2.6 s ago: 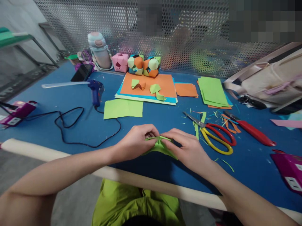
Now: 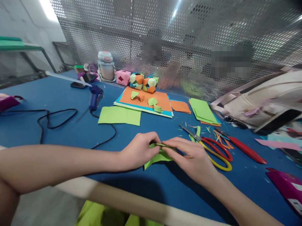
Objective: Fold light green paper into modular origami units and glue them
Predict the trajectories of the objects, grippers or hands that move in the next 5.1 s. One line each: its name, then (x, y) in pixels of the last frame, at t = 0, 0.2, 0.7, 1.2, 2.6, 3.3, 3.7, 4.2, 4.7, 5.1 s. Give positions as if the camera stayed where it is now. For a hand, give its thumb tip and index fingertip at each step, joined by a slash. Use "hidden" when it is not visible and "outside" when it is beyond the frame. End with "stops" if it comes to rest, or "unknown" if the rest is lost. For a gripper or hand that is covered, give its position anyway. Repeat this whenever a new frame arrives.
light green origami paper: (159, 156) (162, 155) (160, 143) (161, 148) (163, 144) (163, 149) (162, 148) (161, 149) (159, 150) (161, 151)
left hand: (158, 147)/(160, 150) (160, 146)/(161, 149) (160, 140)/(154, 140) (160, 143)/(158, 139) (157, 140)/(155, 140) (160, 142)/(162, 142) (158, 136)/(158, 145) (161, 136)/(162, 145) (158, 136)/(160, 145) (159, 137)/(164, 144)
right hand: (167, 148)/(160, 148) (169, 145)/(162, 147) (161, 145)/(165, 142) (167, 142)/(164, 147) (167, 141)/(163, 140) (172, 144)/(159, 139) (171, 144)/(158, 139) (169, 146)/(157, 139) (166, 146)/(158, 142) (163, 142)/(161, 144)

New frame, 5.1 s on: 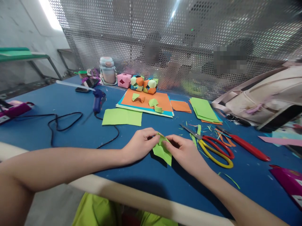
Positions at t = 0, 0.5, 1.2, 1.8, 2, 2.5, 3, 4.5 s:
light green origami paper: (161, 150) (163, 151) (162, 153) (162, 155) (161, 155) (163, 160) (164, 163) (165, 156)
left hand: (159, 137)/(164, 143) (160, 139)/(166, 143) (162, 139)/(165, 140) (163, 142)/(166, 145) (163, 142)/(165, 145) (162, 144)/(163, 149) (161, 145)/(162, 150) (161, 141)/(164, 146)

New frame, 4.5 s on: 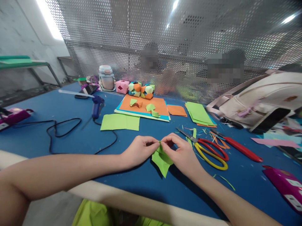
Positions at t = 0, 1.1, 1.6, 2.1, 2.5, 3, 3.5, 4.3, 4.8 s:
light green origami paper: (162, 159) (161, 160) (162, 162) (162, 157) (163, 159) (162, 159) (162, 159) (161, 148) (159, 143)
left hand: (158, 145)/(161, 150) (159, 145)/(160, 151) (159, 145)/(161, 153) (158, 142)/(161, 145) (160, 142)/(160, 146) (159, 142)/(160, 145) (160, 140)/(159, 146) (158, 141)/(159, 138) (155, 139)/(151, 140)
right hand: (163, 143)/(162, 147) (162, 142)/(160, 146) (163, 142)/(162, 148) (164, 142)/(162, 147) (163, 142)/(162, 148) (162, 143)/(162, 148) (163, 143)/(161, 149) (165, 142)/(162, 147) (164, 143)/(162, 136)

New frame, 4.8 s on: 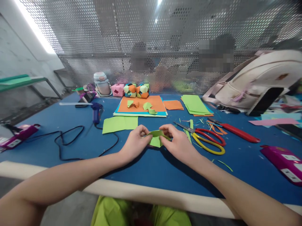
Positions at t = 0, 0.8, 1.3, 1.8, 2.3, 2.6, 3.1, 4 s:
light green origami paper: (157, 138) (156, 142) (153, 141) (153, 143) (155, 143) (154, 141) (152, 138) (154, 141)
left hand: (153, 135)/(149, 136) (157, 136)/(156, 139) (155, 134)/(155, 139) (153, 135)/(157, 137) (154, 135)/(154, 137) (151, 132)/(153, 136) (149, 132)/(148, 133) (153, 140)/(152, 141)
right hand: (161, 137)/(158, 131) (160, 134)/(160, 138) (163, 137)/(153, 137) (159, 137)/(153, 134) (158, 136)/(159, 140) (157, 136)/(157, 139) (157, 138)/(160, 143) (158, 140)/(155, 138)

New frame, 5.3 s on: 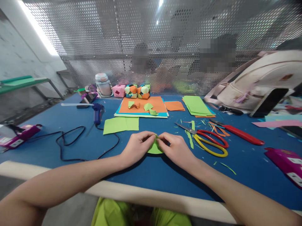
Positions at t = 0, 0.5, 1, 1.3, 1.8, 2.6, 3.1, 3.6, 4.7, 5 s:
left hand: (155, 137)/(158, 139) (155, 137)/(157, 141) (154, 139)/(157, 137) (150, 135)/(154, 135) (155, 136)/(158, 139) (155, 136)/(158, 141) (156, 136)/(159, 141) (158, 136)/(160, 141) (158, 139)/(160, 146) (155, 136)/(157, 139)
right hand: (158, 140)/(157, 145) (157, 141)/(156, 146) (159, 139)/(160, 146) (158, 139)/(158, 141) (159, 138)/(158, 142) (159, 135)/(158, 139) (159, 135)/(157, 138) (160, 133)/(158, 138) (161, 136)/(161, 143) (160, 134)/(158, 138)

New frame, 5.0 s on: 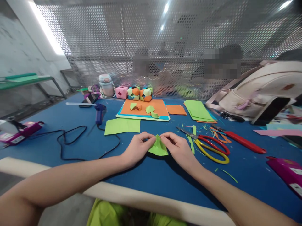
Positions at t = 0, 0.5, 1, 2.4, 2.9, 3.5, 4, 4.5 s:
light green origami paper: (158, 146) (160, 151) (160, 156) (154, 145) (155, 148) (149, 136) (147, 135) (144, 131)
folded light green origami unit: (155, 116) (155, 116) (155, 116) (155, 116) (155, 116) (155, 116) (154, 116) (155, 122)
left hand: (157, 139)/(159, 142) (159, 142)/(160, 145) (159, 144)/(160, 149) (152, 137)/(151, 139) (155, 141)/(158, 145) (148, 135)/(151, 132) (145, 138)/(150, 130) (142, 134)/(146, 126)
right hand: (162, 137)/(159, 142) (162, 141)/(159, 143) (162, 143)/(162, 146) (159, 145)/(157, 144) (159, 142)/(158, 142) (165, 133)/(162, 136) (155, 119)/(158, 115) (163, 129)/(157, 127)

